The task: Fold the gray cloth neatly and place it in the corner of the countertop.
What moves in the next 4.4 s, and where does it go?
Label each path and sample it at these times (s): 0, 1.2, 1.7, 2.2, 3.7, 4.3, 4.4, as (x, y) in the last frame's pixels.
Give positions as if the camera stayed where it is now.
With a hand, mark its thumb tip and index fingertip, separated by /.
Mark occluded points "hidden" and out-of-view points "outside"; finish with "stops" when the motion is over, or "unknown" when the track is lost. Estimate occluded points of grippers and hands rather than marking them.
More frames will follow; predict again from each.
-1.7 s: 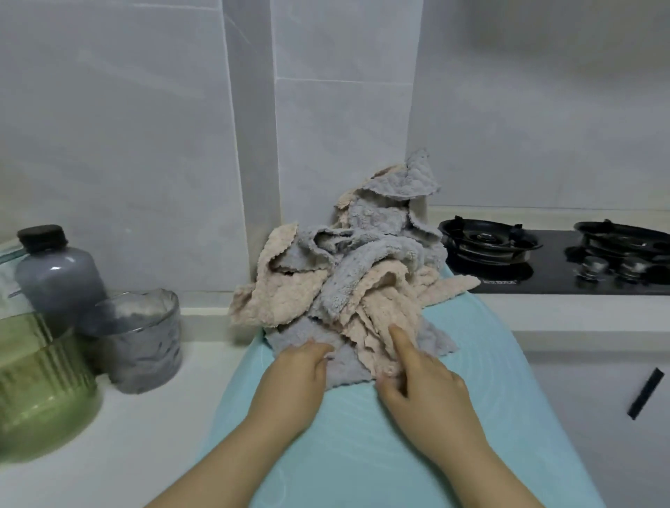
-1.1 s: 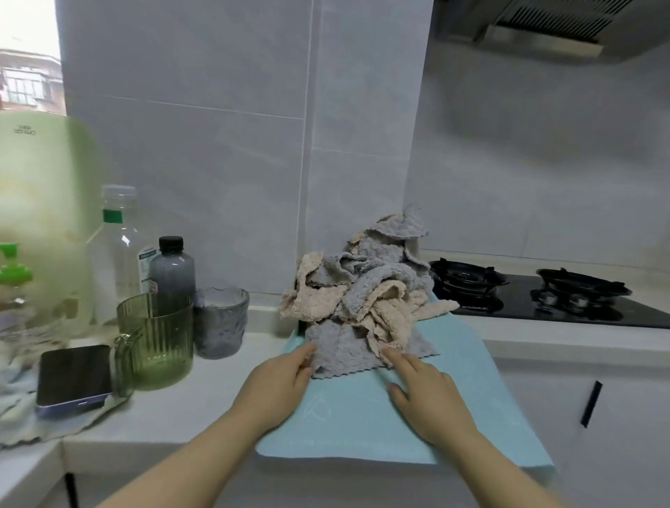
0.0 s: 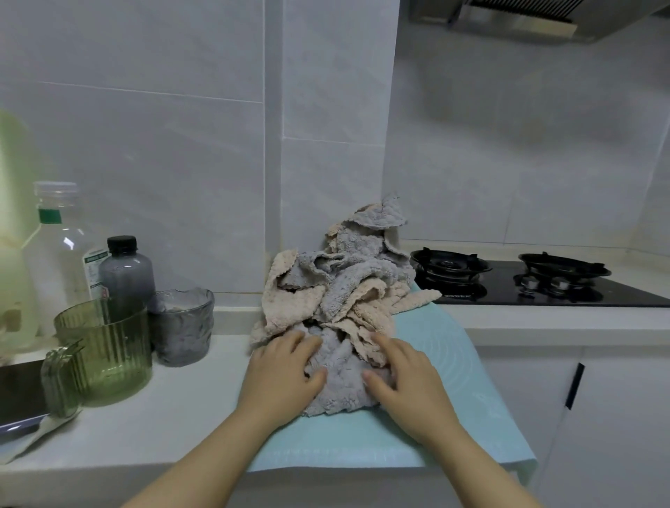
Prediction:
gray textured cloth: (340, 375) (334, 405) (332, 412) (333, 406) (355, 377) (356, 391) (361, 402)
left hand: (325, 358)/(321, 335) (308, 368)/(321, 368) (310, 369)/(305, 344) (297, 345)/(320, 327) (301, 441)/(305, 409) (299, 413)/(293, 397) (296, 452)/(301, 403)
right hand: (364, 363)/(370, 323) (367, 377)/(372, 384) (351, 364)/(366, 345) (367, 350)/(351, 348) (431, 433)/(405, 417) (455, 421)/(462, 442) (454, 434)/(461, 447)

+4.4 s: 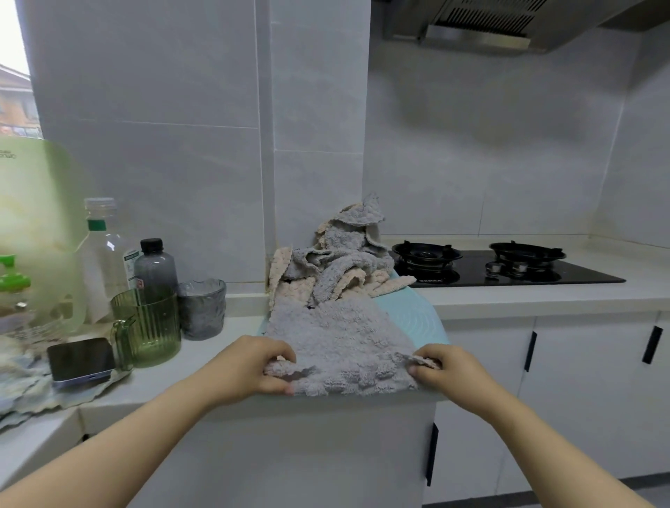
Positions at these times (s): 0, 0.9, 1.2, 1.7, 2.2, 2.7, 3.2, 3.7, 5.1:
gray textured cloth: (341, 349) (348, 358) (342, 354) (339, 359) (340, 355) (340, 356) (338, 357) (346, 352) (307, 353)
left hand: (296, 384)/(299, 354) (283, 325)/(276, 333) (286, 321)/(281, 325) (283, 322)/(282, 315) (279, 311)/(280, 318) (268, 324)/(266, 327) (265, 329)/(267, 325) (299, 333)/(301, 310) (288, 338)/(295, 332)
right hand: (408, 368)/(411, 374) (410, 324)/(421, 334) (399, 316)/(407, 325) (393, 328)/(394, 313) (394, 322)/(395, 311) (394, 315)/(401, 315) (397, 326)/(401, 319) (400, 344)/(415, 338) (340, 331)/(338, 337)

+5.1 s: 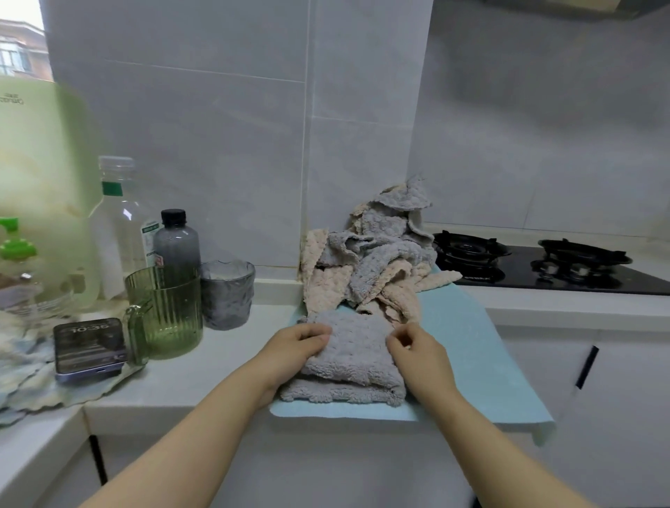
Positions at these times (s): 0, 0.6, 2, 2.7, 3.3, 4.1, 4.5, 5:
gray textured cloth: (349, 358) (343, 362) (346, 332) (546, 275) outside outside outside outside
left hand: (327, 340)/(335, 333) (334, 340)/(333, 316) (328, 335)/(316, 335) (495, 252)/(529, 292) outside outside outside (663, 253)/(640, 248)
right hand: (388, 335)/(386, 342) (348, 342)/(350, 325) (360, 349)/(374, 353) (561, 279)/(535, 291) outside outside outside outside

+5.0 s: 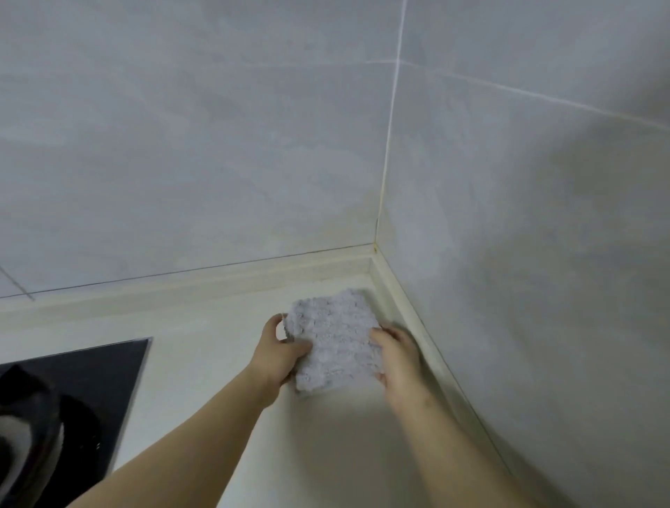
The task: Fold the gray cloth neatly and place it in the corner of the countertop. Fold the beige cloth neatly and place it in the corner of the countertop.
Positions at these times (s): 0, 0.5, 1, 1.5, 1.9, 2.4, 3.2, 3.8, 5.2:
gray textured cloth: (334, 340) (350, 300) (347, 294) (330, 319) hidden hidden hidden hidden hidden
left hand: (310, 343)/(291, 314) (323, 311)/(326, 292) (327, 309)/(328, 284) (213, 398)/(220, 386) unknown
right hand: (368, 334)/(366, 341) (367, 315)/(374, 305) (369, 328)/(371, 307) (257, 390)/(246, 383) outside unknown

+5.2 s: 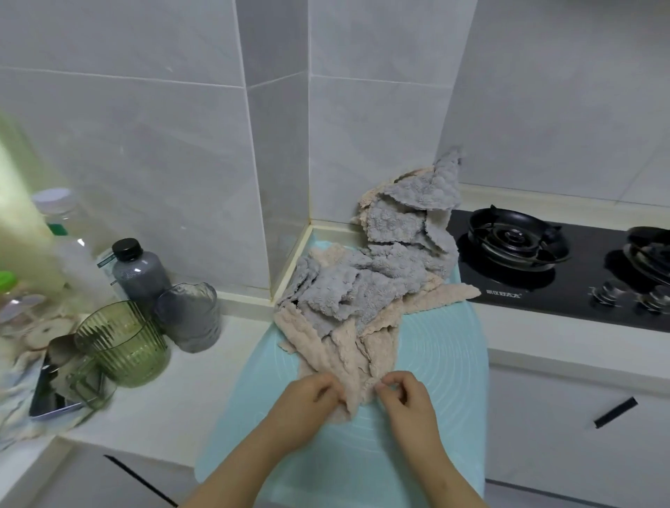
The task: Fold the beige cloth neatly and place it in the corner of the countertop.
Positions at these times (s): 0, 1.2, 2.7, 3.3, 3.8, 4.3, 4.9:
beige textured cloth: (337, 359) (362, 340) (389, 283) (377, 410) (374, 429) (377, 377) (374, 390)
left hand: (336, 386)/(344, 394) (359, 332)/(328, 300) (349, 194)/(358, 194) (336, 350)/(337, 373) (323, 371)/(322, 368) (332, 347)/(329, 308) (328, 468)/(343, 404)
right hand: (377, 386)/(378, 383) (393, 340)/(383, 343) (463, 209)/(454, 216) (427, 371)/(428, 382) (401, 409)/(402, 403) (424, 361)/(428, 326) (408, 406)/(407, 411)

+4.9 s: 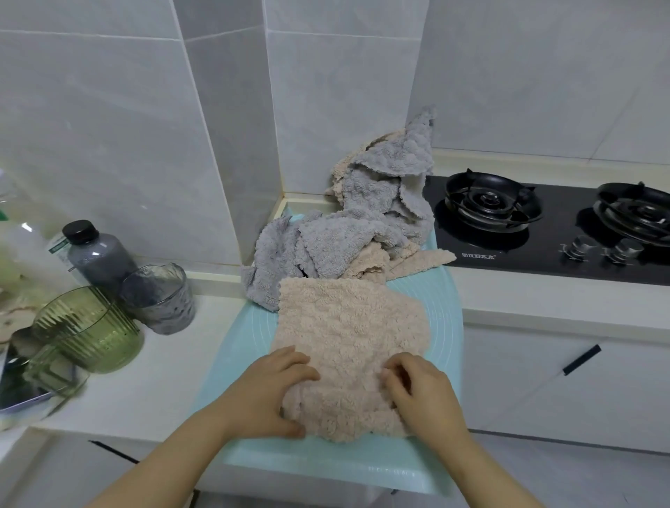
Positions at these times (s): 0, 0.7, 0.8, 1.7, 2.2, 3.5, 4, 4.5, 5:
beige textured cloth: (351, 356) (357, 342) (356, 344) (345, 339) (351, 416) (349, 418) (334, 400) (331, 389) (333, 393)
left hand: (308, 432)/(322, 372) (296, 351)/(294, 347) (287, 346)/(291, 333) (283, 344)/(274, 317) (265, 402)/(252, 408) (276, 366)/(269, 364) (259, 353)/(259, 342) (264, 369)/(242, 335) (329, 397)/(323, 345)
right hand: (384, 369)/(384, 374) (336, 412)/(333, 396) (350, 424)/(341, 407) (431, 379)/(420, 369) (454, 415)/(451, 429) (437, 394)/(441, 404) (422, 375)/(421, 379) (415, 358)/(410, 362) (409, 372)/(432, 351)

